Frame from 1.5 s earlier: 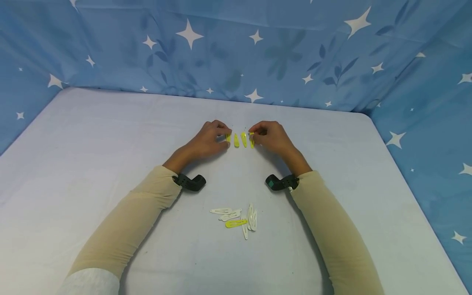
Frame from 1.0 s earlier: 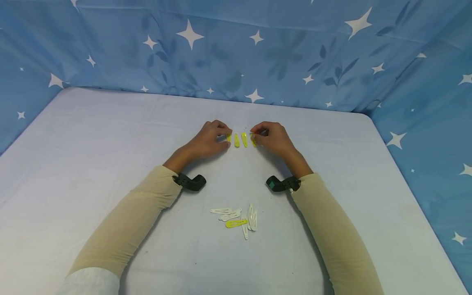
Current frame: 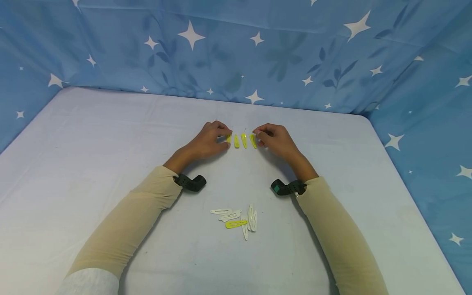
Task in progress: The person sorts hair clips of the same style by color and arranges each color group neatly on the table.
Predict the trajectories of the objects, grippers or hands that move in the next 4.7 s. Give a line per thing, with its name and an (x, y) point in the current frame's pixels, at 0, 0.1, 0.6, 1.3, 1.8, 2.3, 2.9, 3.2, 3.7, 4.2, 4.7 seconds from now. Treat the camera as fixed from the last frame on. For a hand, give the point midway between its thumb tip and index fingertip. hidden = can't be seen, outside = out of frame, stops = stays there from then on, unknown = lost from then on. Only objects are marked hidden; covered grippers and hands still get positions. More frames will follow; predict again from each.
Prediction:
yellow snap hair clip: (236, 224) (236, 224) (236, 224) (236, 224) (236, 224) (236, 224) (236, 224) (236, 224) (232, 225) (231, 213) (229, 204)
right hand: (259, 133) (259, 133) (260, 138) (258, 153) (257, 166) (246, 184) (235, 208) (234, 216) (232, 221) (232, 215) (232, 205)

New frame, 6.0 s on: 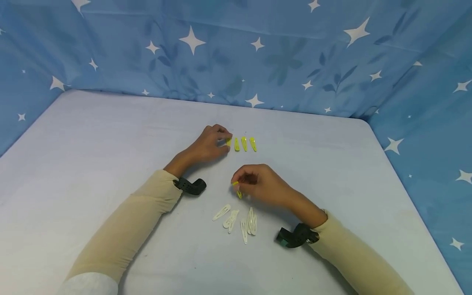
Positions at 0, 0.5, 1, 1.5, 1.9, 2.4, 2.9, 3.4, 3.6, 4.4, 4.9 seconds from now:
yellow snap hair clip: (238, 190) (251, 171) (257, 161) (262, 151) (263, 145) stops
right hand: (238, 187) (251, 167) (259, 155) (265, 145) (265, 139) (264, 138) (263, 139) (263, 139) stops

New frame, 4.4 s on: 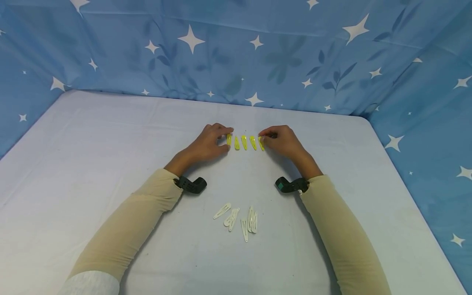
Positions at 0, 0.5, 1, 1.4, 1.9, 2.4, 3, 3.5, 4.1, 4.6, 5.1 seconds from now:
white snap hair clip: (222, 211) (222, 211) (222, 211) (222, 211) (222, 211) (222, 211) (222, 211) (224, 210) (223, 210) (220, 206) (221, 200)
left hand: (234, 137) (234, 135) (235, 136) (232, 137) (215, 157) (228, 190) (228, 210) (231, 212) (229, 213) (228, 205) (230, 194)
right hand: (265, 138) (266, 137) (271, 140) (278, 147) (274, 168) (265, 188) (255, 209) (252, 210) (250, 211) (252, 210) (254, 204)

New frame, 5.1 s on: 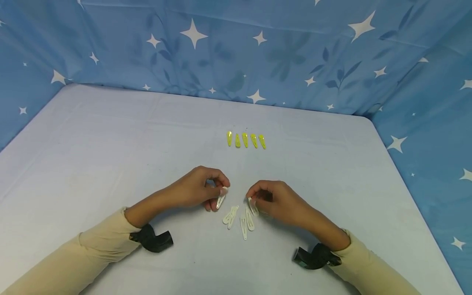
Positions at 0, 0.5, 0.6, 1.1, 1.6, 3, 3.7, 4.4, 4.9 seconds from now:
white snap hair clip: (221, 197) (224, 199) (225, 197) (232, 186) (227, 174) (228, 159) stops
white snap hair clip: (252, 206) (253, 201) (253, 199) (252, 185) (248, 174) (240, 159) stops
left hand: (230, 192) (230, 193) (231, 192) (238, 181) (231, 168) (231, 154) (232, 155) (233, 162) (229, 159)
right hand: (254, 202) (255, 197) (255, 195) (255, 180) (251, 169) (243, 154) stops

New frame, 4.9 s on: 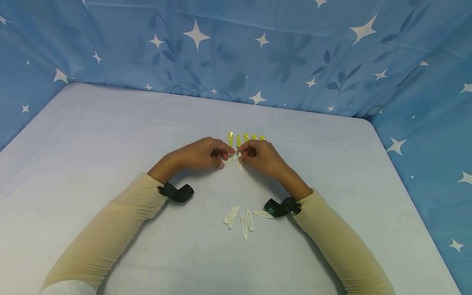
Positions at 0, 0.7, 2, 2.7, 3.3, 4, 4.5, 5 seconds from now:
white snap hair clip: (263, 214) (263, 214) (263, 214) (263, 214) (263, 214) (263, 214) (261, 213) (259, 204)
right hand: (244, 156) (244, 156) (244, 155) (250, 174) (258, 199) (266, 212) (265, 211) (262, 204)

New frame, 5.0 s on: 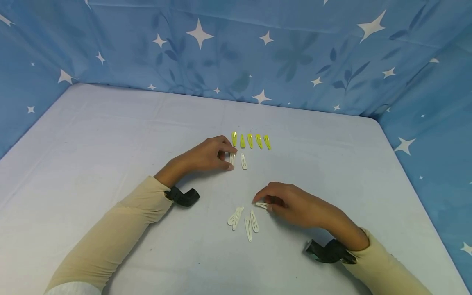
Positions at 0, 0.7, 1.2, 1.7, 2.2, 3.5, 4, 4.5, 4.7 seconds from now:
white snap hair clip: (263, 206) (262, 192) (264, 190) (261, 179) (258, 165) (253, 160) (252, 161) (252, 163) hidden
right hand: (266, 205) (265, 194) (264, 188) (263, 176) (260, 163) (254, 155) (256, 155) (255, 163) (252, 168)

